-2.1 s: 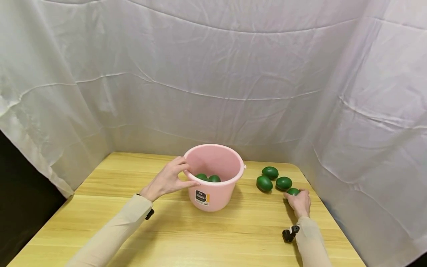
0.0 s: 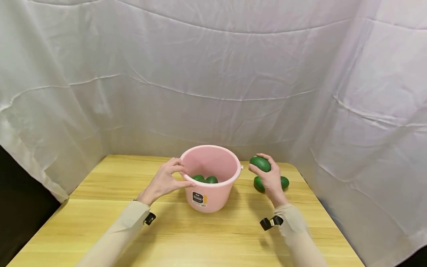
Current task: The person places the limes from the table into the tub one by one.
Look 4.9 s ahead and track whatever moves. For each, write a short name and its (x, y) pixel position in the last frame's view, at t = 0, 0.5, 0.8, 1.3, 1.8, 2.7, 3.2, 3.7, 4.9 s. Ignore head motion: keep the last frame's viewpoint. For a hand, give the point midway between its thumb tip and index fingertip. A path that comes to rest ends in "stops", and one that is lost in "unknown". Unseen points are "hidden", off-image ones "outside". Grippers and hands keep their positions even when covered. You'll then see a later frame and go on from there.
green lime: (260, 165) (252, 163) (245, 161) (233, 158) (230, 158) (221, 176) stops
right hand: (255, 159) (246, 158) (239, 157) (227, 156) (224, 157) (222, 155) (227, 154) (234, 154) (258, 164)

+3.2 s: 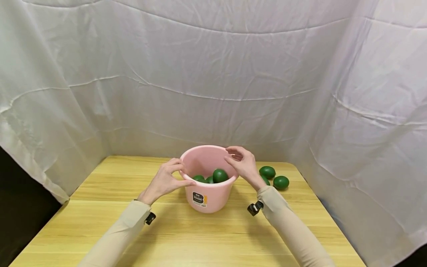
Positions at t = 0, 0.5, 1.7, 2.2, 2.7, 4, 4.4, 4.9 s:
green lime: (264, 182) (264, 182) (264, 182) (264, 182) (264, 182) (259, 179) (262, 176) (262, 172)
right hand: (226, 154) (233, 154) (257, 164) (264, 170) (262, 174) (257, 174) (258, 170) (256, 167)

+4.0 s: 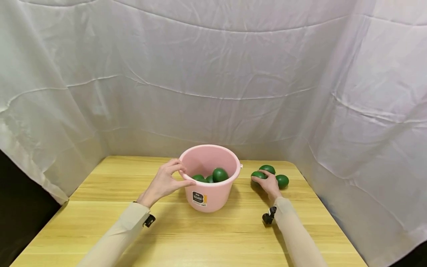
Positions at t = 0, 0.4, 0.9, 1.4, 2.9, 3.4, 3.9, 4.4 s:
green lime: (259, 178) (262, 175) (261, 171) (260, 164) (243, 149) (228, 150) (224, 150) hidden
right hand: (256, 173) (258, 169) (256, 166) (254, 160) (235, 147) (222, 150) (218, 152) unknown

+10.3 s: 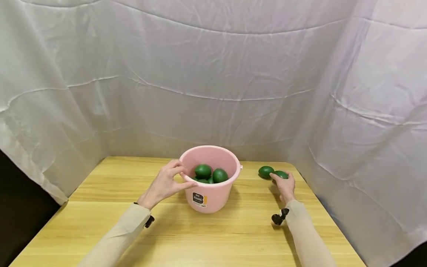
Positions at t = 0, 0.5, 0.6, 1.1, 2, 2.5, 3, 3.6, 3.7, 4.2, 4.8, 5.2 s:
green lime: (280, 177) (274, 171) (273, 170) (268, 165) (264, 161) (259, 159) (251, 155) (240, 152) (238, 152) (230, 154) hidden hidden
right hand: (277, 172) (270, 167) (268, 166) (263, 160) (259, 156) (253, 154) (245, 151) (233, 150) (231, 150) (223, 153) stops

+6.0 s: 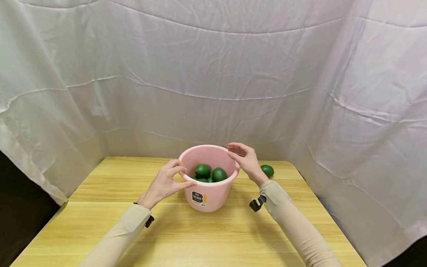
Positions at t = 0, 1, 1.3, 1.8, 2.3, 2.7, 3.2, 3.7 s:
right hand: (230, 149) (241, 154) (244, 158) (253, 162) (264, 165) (269, 165) (267, 167) (264, 171)

